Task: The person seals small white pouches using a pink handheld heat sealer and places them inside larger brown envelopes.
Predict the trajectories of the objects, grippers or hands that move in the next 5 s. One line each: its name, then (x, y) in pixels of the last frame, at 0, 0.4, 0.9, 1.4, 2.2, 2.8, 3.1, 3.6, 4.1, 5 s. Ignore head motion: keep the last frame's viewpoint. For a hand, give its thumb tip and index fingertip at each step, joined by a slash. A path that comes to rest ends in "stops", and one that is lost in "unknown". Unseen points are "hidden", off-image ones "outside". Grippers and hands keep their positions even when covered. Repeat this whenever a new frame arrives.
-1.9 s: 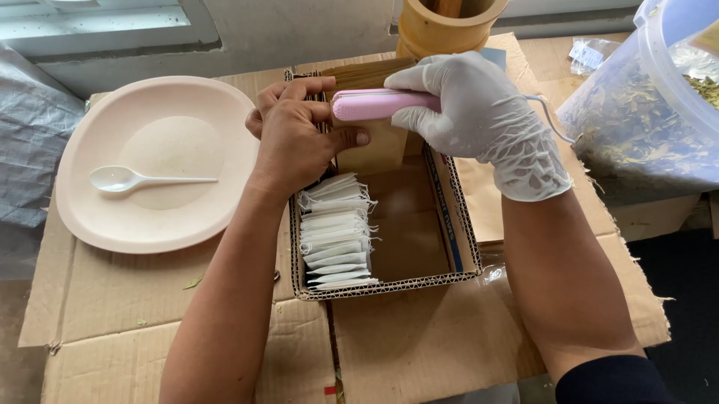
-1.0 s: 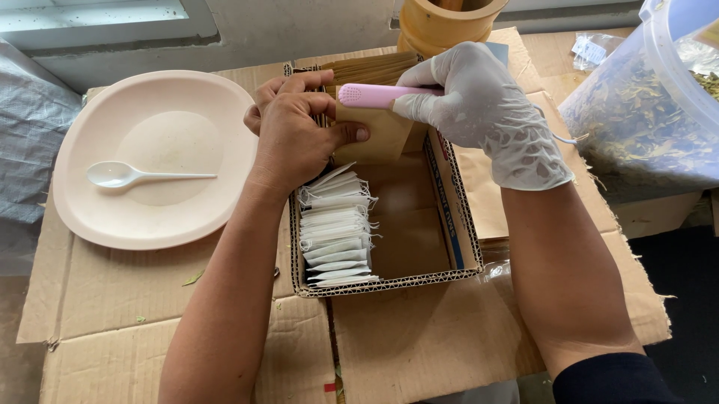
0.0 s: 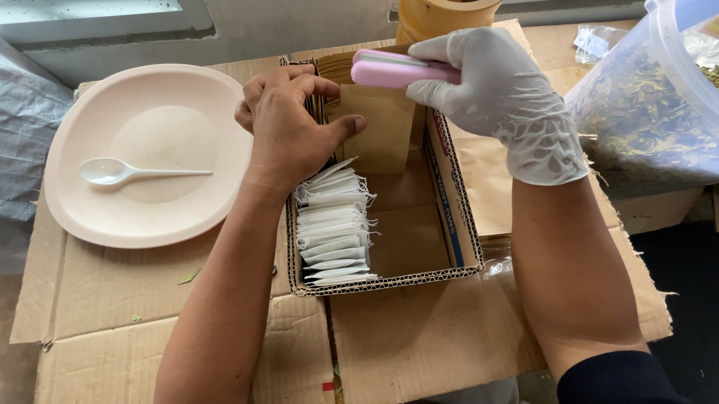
pink heat sealer: (421, 73) (440, 69) (490, 81) (568, 96) (552, 132) (555, 129) (556, 136) (559, 150) stops
brown paper envelope: (376, 128) (376, 128) (376, 128) (376, 128) (376, 128) (376, 128) (376, 128) (376, 128) (396, 119) (397, 101)
left hand: (362, 124)/(337, 98) (367, 118)/(340, 56) (429, 96)/(419, 48) (516, 101)/(512, 70) (523, 128)/(504, 125) (523, 131)/(511, 122) (497, 103)/(489, 78) (374, 99)/(391, 83) (392, 116)/(390, 48) (362, 105)/(371, 78)
right hand: (413, 92)/(403, 66) (425, 95)/(416, 66) (451, 116)/(455, 53) (547, 118)/(547, 72) (553, 126)/(563, 108) (549, 121)/(559, 96) (515, 112)/(530, 77) (426, 125)/(423, 57) (414, 97)/(412, 31) (430, 103)/(428, 19)

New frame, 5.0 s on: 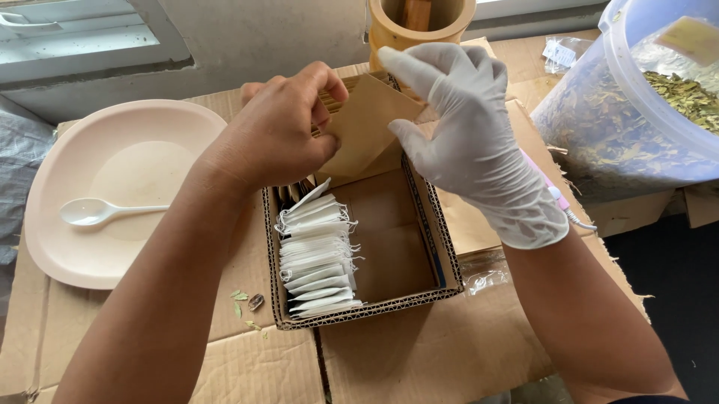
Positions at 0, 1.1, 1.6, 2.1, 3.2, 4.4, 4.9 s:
brown paper envelope: (365, 129) (354, 143) (356, 158) (352, 155) (370, 157) stops
small white tea pouch: (310, 195) (310, 195) (310, 195) (310, 195) (307, 197) (369, 177) (358, 168)
left hand: (331, 136)/(338, 109) (327, 128)/(338, 102) (327, 145)/(334, 145) (305, 153)/(317, 93) (286, 199)/(288, 186) (353, 170)/(349, 157) (331, 148)/(336, 143)
right hand: (395, 130)/(384, 56) (366, 127)/(352, 96) (378, 139)/(366, 118) (402, 147)/(374, 104) (328, 169)/(285, 161) (386, 166)/(374, 146) (375, 150)/(346, 107)

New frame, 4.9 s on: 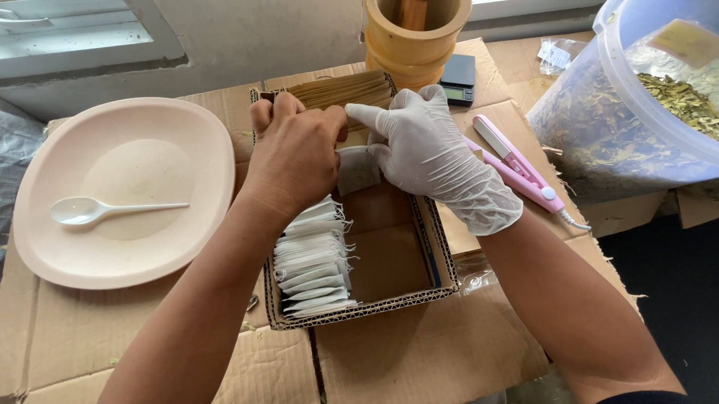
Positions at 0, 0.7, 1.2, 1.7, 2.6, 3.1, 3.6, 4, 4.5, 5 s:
pink heat sealer: (517, 169) (517, 169) (517, 169) (570, 159) (579, 136) (401, 136) (391, 130) (388, 131) (375, 140) (366, 140)
small white tea pouch: (356, 169) (353, 166) (362, 169) (362, 169) (362, 169) (362, 169) (337, 168) (342, 161) (339, 166) (332, 169)
left hand: (329, 148)/(334, 144) (334, 155)/(332, 139) (419, 137)/(417, 118) (498, 163)/(508, 133) (411, 126)/(412, 94) (324, 166)/(316, 153) (322, 156)/(319, 156) (328, 162)/(315, 139) (330, 161)/(327, 150) (331, 161)/(323, 163)
right hand: (373, 151)/(345, 108) (367, 148)/(356, 131) (453, 142)/(451, 124) (527, 179)/(528, 139) (513, 173)/(507, 156) (386, 162)/(373, 139) (408, 143)/(365, 124) (390, 142)/(355, 128) (364, 158)/(340, 122) (361, 152)/(333, 128)

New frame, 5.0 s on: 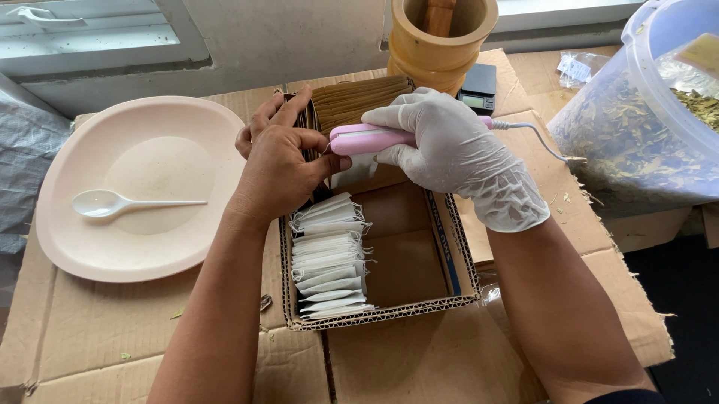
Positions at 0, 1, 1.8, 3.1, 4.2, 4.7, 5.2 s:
pink heat sealer: (399, 136) (400, 134) (395, 132) (394, 115) (389, 114) stops
small white tea pouch: (355, 168) (359, 162) (358, 162) (367, 147) stops
left hand: (352, 161)/(344, 163) (356, 167)/(348, 151) (352, 143)/(348, 129) (361, 157)/(345, 138) (359, 169)/(346, 101) (352, 157)/(351, 111) (351, 159)/(353, 111)
right hand: (384, 153)/(357, 128) (379, 155)/(356, 119) (372, 141)/(362, 116) (383, 119)/(392, 122) (387, 114)/(407, 131) stops

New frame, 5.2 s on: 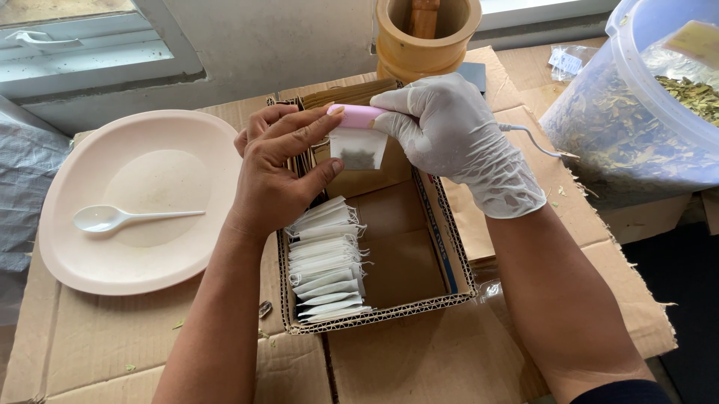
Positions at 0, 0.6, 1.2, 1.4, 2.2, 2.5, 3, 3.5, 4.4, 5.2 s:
pink heat sealer: (373, 117) (372, 117) (371, 118) (370, 119) (366, 127) (367, 149) (373, 152) (398, 134) (501, 119) (515, 138)
small white tea pouch: (357, 147) (357, 147) (357, 148) (356, 149) (354, 156) (363, 175) (366, 177) (388, 221) stops
left hand: (341, 163)/(340, 117) (340, 161)/(339, 117) (340, 161)/(339, 117) (339, 160)/(338, 118) (337, 161)/(334, 126) (339, 163)/(336, 139) (339, 162)/(336, 142) (366, 202)/(344, 126) (451, 124)/(443, 90) (477, 156)/(461, 141)
right hand: (374, 115)/(398, 132) (374, 118)/(398, 131) (371, 117)/(393, 132) (372, 119)/(373, 122) (365, 132)/(367, 133) (364, 143)/(356, 136) (374, 157)/(393, 162) (382, 153)/(404, 142) (458, 141)/(484, 125) (496, 147)/(515, 135)

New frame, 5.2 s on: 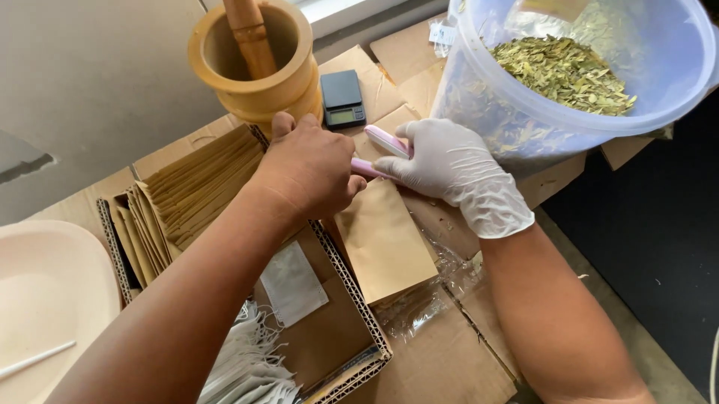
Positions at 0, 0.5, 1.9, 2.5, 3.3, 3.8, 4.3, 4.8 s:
pink heat sealer: (391, 155) (388, 162) (404, 180) stops
small white tea pouch: (292, 284) (292, 284) (264, 289) (212, 315) (189, 305) (211, 282) stops
brown paper envelope: (383, 239) (383, 239) (383, 239) (383, 239) (383, 239) (383, 239) (385, 241) (382, 221)
left hand: (361, 184)/(342, 169) (352, 176)/(338, 177) (245, 376)/(240, 303) (213, 316)/(209, 271) (210, 252)/(224, 219) (362, 214)/(358, 195) (357, 203)/(349, 188) (354, 179)/(356, 179)
right hand: (376, 169)/(397, 145) (380, 139)/(370, 126) (299, 298)/(306, 280) (245, 249)/(275, 240) (262, 234)/(258, 222) (398, 206)/(392, 187) (386, 220)/(383, 182) (387, 215)/(400, 160)

